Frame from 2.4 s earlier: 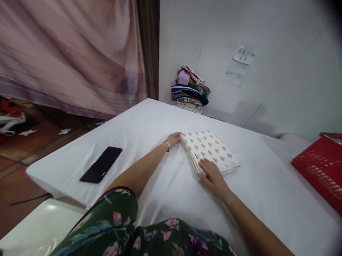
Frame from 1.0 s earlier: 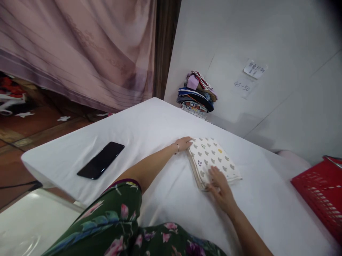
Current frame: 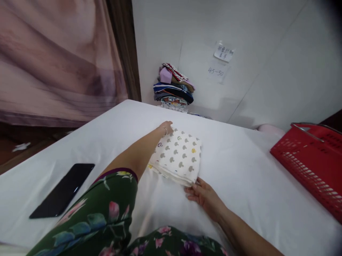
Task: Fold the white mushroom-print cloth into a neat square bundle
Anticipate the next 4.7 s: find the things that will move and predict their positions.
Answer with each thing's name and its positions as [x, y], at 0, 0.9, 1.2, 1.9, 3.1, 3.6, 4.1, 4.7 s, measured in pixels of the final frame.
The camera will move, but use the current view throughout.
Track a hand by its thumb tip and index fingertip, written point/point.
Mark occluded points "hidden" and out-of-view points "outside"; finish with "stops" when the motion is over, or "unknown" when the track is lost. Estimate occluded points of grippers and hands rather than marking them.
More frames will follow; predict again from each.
right hand: [194, 182]/[190, 177] [198, 184]/[193, 178] [210, 155]/[208, 151] [204, 142]/[199, 140] [202, 143]/[198, 142] [204, 145]/[200, 141] [208, 144]/[206, 138] [188, 156]/[191, 145]

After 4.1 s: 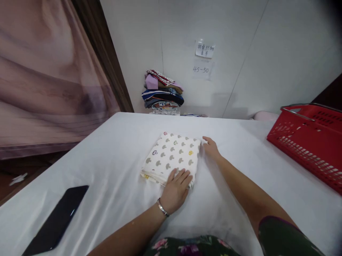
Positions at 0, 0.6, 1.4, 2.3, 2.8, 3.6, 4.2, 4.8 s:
white mushroom-print cloth: [173, 158] [173, 158] [176, 157] [177, 159] [176, 158] [177, 160] [180, 163] [180, 164]
left hand: [186, 188]/[193, 178] [190, 191]/[195, 179] [143, 169]/[143, 168] [162, 191]/[160, 195] [160, 187]/[161, 190] [157, 184]/[161, 174] [144, 170]/[147, 166] [143, 169]/[146, 165]
right hand: [202, 143]/[200, 137] [184, 159]/[186, 147] [169, 189]/[164, 175] [169, 186]/[165, 184] [170, 188]/[162, 177] [168, 167]/[163, 163] [164, 136]/[161, 137] [163, 137]/[161, 138]

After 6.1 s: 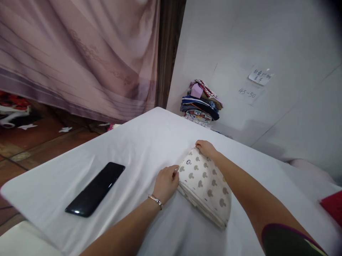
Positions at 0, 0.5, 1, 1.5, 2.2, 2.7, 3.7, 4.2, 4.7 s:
right hand: [197, 146]/[195, 147] [197, 148]/[192, 148] [195, 147]/[194, 143] [189, 150]/[190, 146] [183, 171]/[185, 159] [219, 165]/[220, 157] [234, 169]/[228, 162] [232, 175]/[230, 167] [238, 195]/[238, 185]

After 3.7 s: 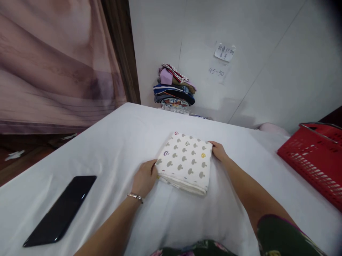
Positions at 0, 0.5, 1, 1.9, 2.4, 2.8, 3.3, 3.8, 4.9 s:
white mushroom-print cloth: [185, 161] [185, 162] [185, 163] [190, 165] [209, 176] [210, 180] [202, 167] [198, 163] [194, 160]
left hand: [154, 167]/[157, 161] [154, 167]/[158, 162] [153, 163]/[155, 159] [164, 172]/[162, 165] [177, 188]/[179, 185] [176, 152]/[173, 151] [176, 147]/[173, 147] [182, 157]/[181, 147] [194, 176]/[193, 167]
right hand: [210, 147]/[205, 142] [208, 153]/[207, 146] [212, 169]/[212, 160] [215, 177]/[210, 177] [239, 180]/[236, 176] unknown

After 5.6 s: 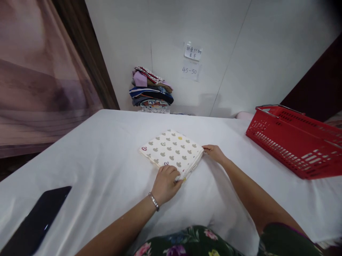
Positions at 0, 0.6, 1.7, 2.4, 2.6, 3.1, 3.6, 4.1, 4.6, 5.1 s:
right hand: [205, 150]/[200, 148] [209, 150]/[205, 150] [208, 152]/[203, 149] [207, 153]/[202, 150] [206, 153]/[201, 149] [207, 152]/[202, 149] [205, 150]/[201, 150] [207, 150]/[203, 150] [208, 153]/[204, 153] [190, 157]/[188, 148]

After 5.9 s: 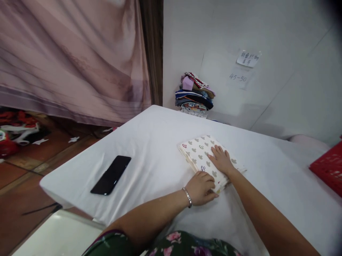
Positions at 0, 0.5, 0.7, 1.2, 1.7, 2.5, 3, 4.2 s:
left hand: [219, 198]/[215, 191] [204, 162]/[200, 152] unknown

